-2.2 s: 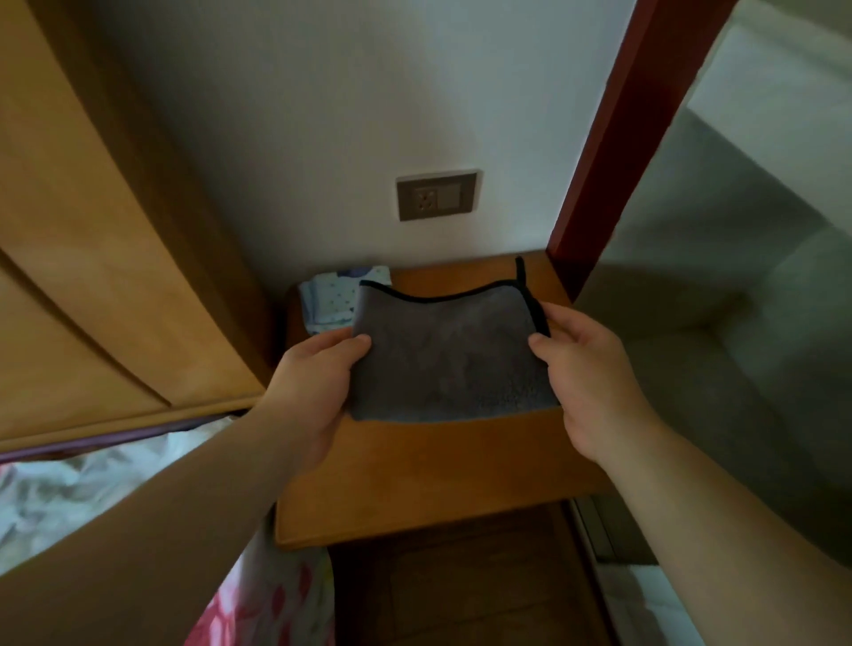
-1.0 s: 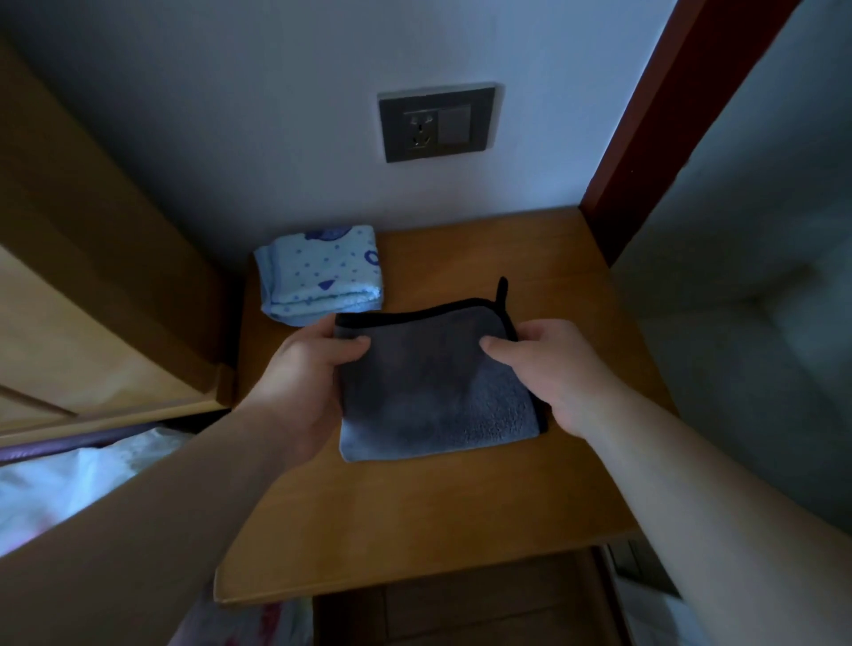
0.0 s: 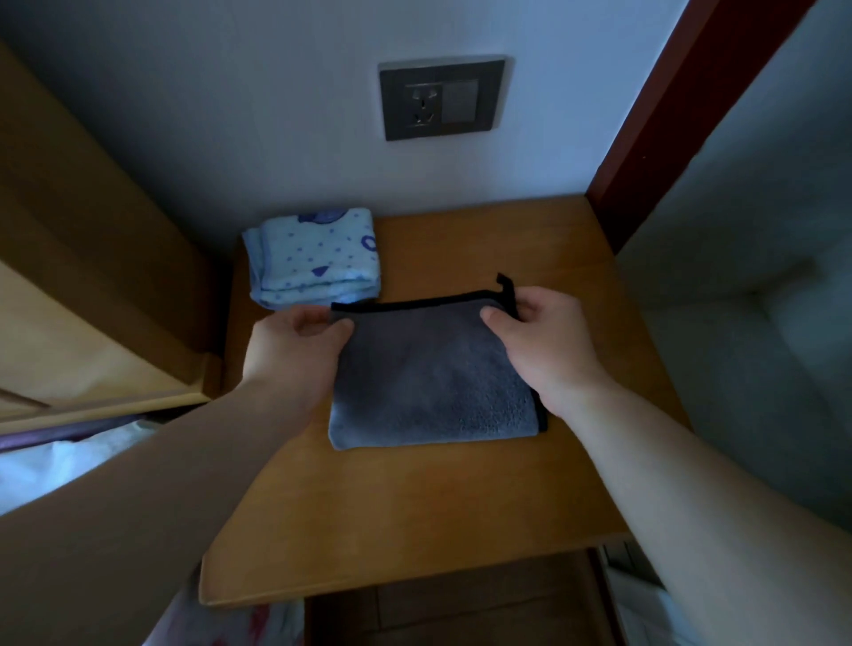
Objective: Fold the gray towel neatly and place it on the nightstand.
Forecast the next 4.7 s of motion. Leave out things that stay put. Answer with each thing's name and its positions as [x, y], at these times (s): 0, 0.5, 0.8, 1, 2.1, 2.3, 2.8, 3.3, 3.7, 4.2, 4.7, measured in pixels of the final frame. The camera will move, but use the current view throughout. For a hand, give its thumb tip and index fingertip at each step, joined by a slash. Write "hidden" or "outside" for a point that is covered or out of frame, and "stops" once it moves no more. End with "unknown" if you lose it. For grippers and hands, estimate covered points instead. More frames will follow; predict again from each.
gray towel with black trim: [433, 373] [433, 365] [486, 325] [500, 312] [501, 278] [501, 278] [501, 278] hidden hidden hidden hidden
left hand: [349, 316]/[339, 313] [400, 372]/[374, 315] [465, 326]/[436, 272] [478, 318]/[448, 266] [428, 305]/[406, 274] [464, 261]/[468, 266] unknown
right hand: [488, 305]/[489, 295] [450, 358]/[469, 307] [511, 317]/[526, 278] [519, 305]/[534, 266] [496, 267]/[513, 236] [590, 230]/[585, 211] unknown

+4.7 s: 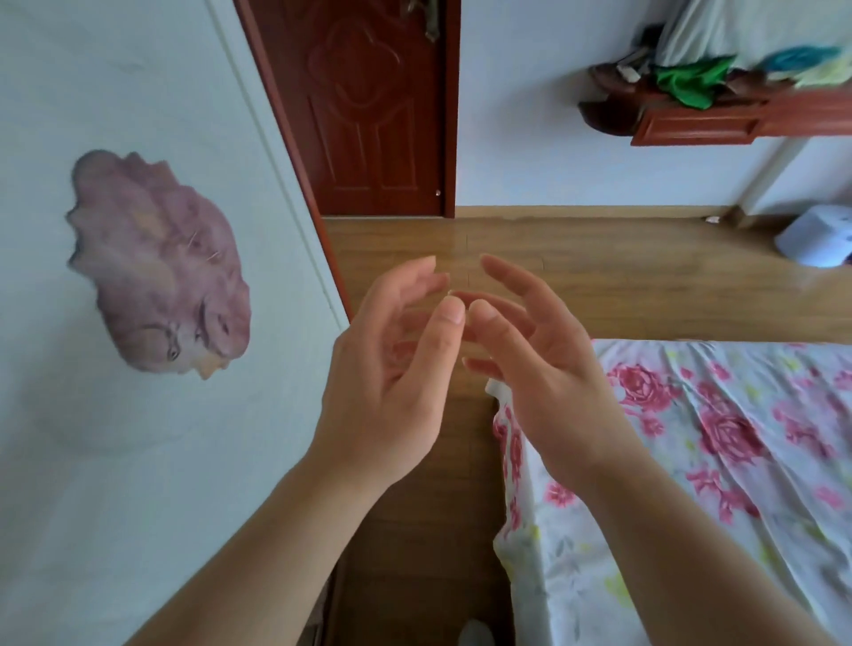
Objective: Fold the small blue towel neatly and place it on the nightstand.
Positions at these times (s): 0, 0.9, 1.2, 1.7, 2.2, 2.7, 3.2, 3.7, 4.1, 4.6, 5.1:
left hand: [449, 309]/[440, 260] [627, 78]/[642, 76] [604, 9]/[613, 5] outside outside outside outside outside outside outside outside
right hand: [481, 317]/[481, 261] [651, 90]/[673, 86] [623, 21]/[638, 18] outside outside outside outside outside outside outside outside

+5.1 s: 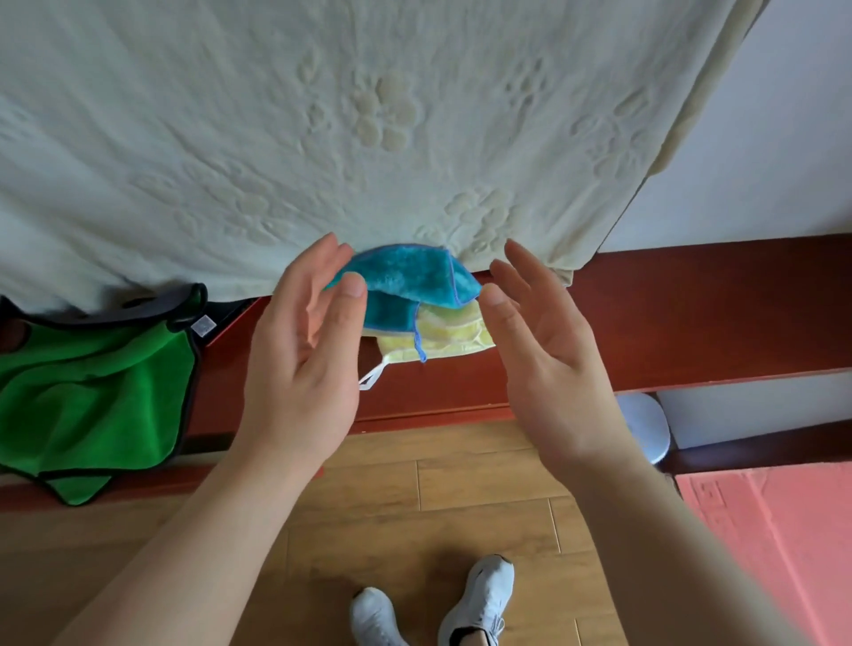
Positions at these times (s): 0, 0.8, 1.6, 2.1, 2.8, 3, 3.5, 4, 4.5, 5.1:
small teal-blue towel: [406, 282] [397, 286] [410, 251] [469, 209] outside outside outside outside hidden hidden
left hand: [346, 285]/[336, 243] [347, 288]/[333, 262] [364, 244]/[365, 241] [416, 80]/[486, 153] outside outside unknown
right hand: [488, 295]/[504, 241] [435, 295]/[455, 262] [465, 259]/[458, 218] [645, 68]/outside outside outside unknown

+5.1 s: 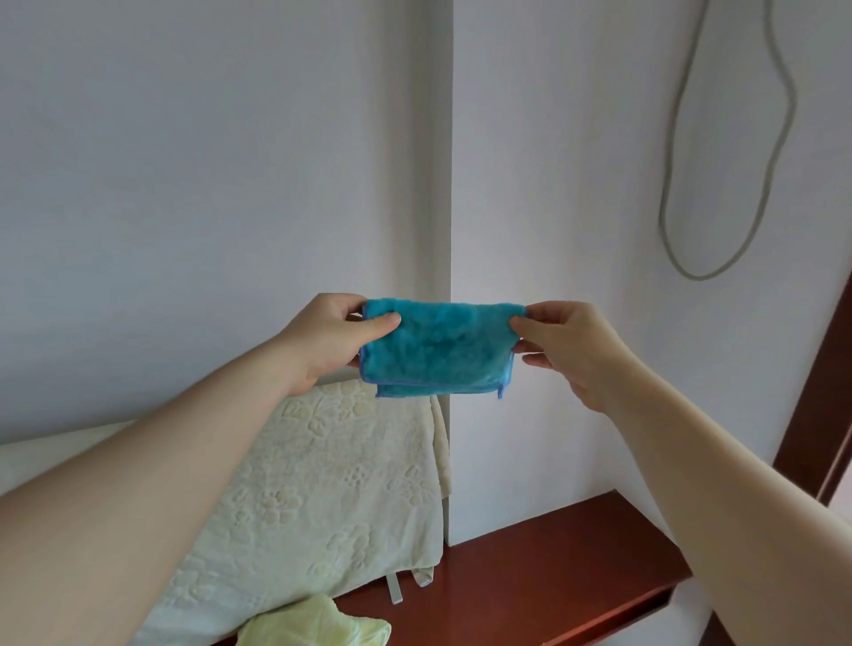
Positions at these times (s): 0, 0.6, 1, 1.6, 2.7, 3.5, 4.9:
small teal-blue towel: [439, 346] [442, 355] [446, 363] [474, 379] [487, 350] [479, 310] [438, 318]
left hand: [394, 316]/[397, 320] [392, 327]/[391, 320] [392, 315]/[398, 313] [404, 378]/[417, 377] [433, 323]/[430, 301] [416, 264]/[431, 279] [394, 260]/[397, 264]
right hand: [517, 319]/[509, 319] [513, 333]/[506, 326] [515, 322]/[514, 321] [527, 326]/[516, 307] [551, 333]/[545, 322] [551, 282]/[540, 271] [528, 305]/[503, 301]

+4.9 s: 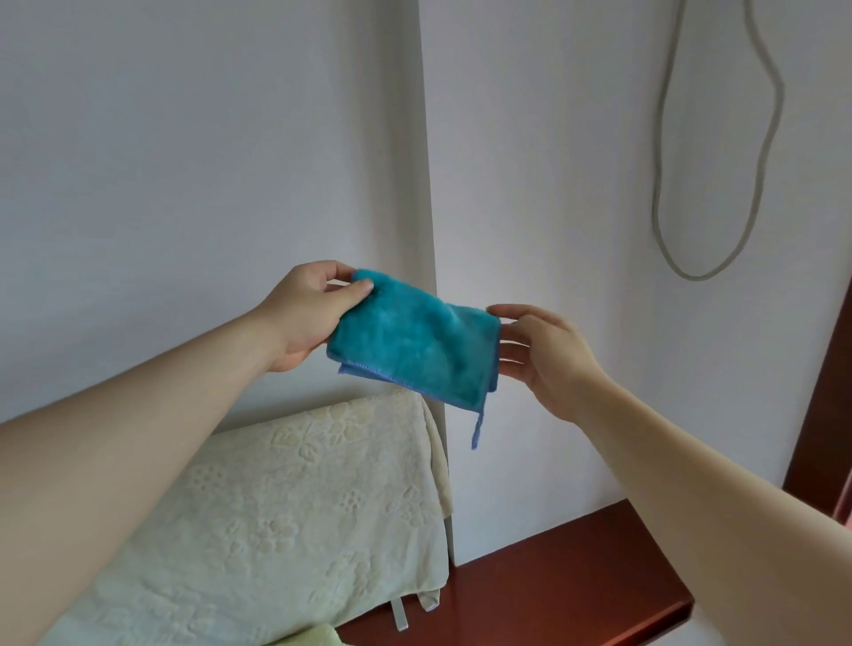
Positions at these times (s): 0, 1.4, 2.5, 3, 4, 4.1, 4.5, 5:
small teal-blue towel: [418, 340] [430, 368] [473, 430] [481, 411] [470, 409] [472, 406] [476, 399] [476, 398]
left hand: [368, 283]/[373, 287] [404, 335]/[400, 332] [459, 413]/[469, 416] [460, 405]/[463, 366] [433, 376]/[458, 376] [433, 375]/[460, 375] [438, 374]/[458, 363] [462, 383]/[463, 380]
right hand: [512, 321]/[485, 318] [458, 336]/[460, 341] [492, 404]/[484, 407] [514, 392]/[506, 402] [501, 384]/[500, 403] [499, 390]/[495, 411] [510, 386]/[495, 387] [508, 378]/[512, 378]

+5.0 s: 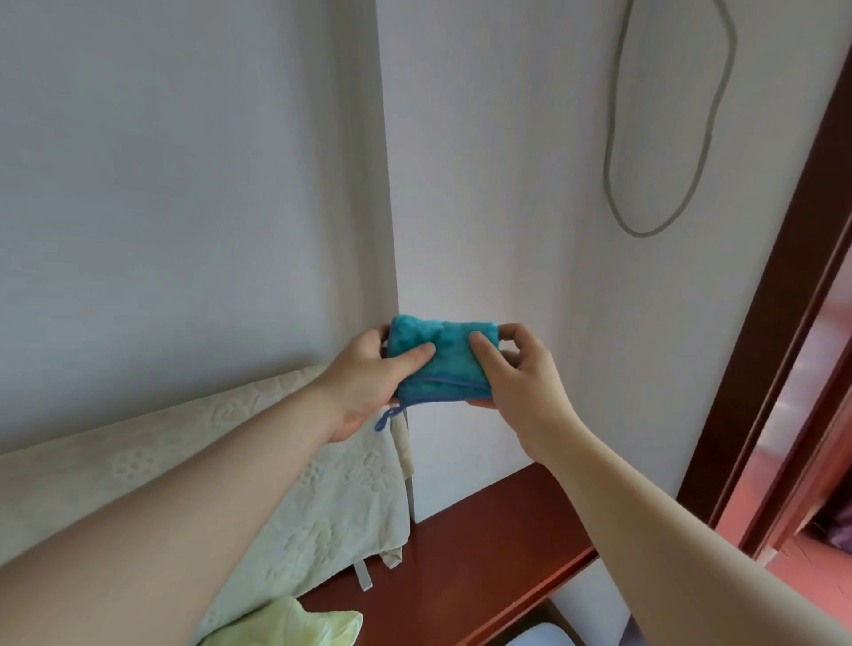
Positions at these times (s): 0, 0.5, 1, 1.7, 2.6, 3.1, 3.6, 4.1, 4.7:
small teal-blue towel: [445, 358] [415, 359] [103, 448] hidden hidden hidden hidden hidden hidden
left hand: [430, 343]/[430, 340] [399, 330]/[402, 350] [6, 429]/[39, 460] unknown
right hand: [478, 335]/[482, 336] [440, 332]/[430, 346] [115, 387]/[139, 442] unknown

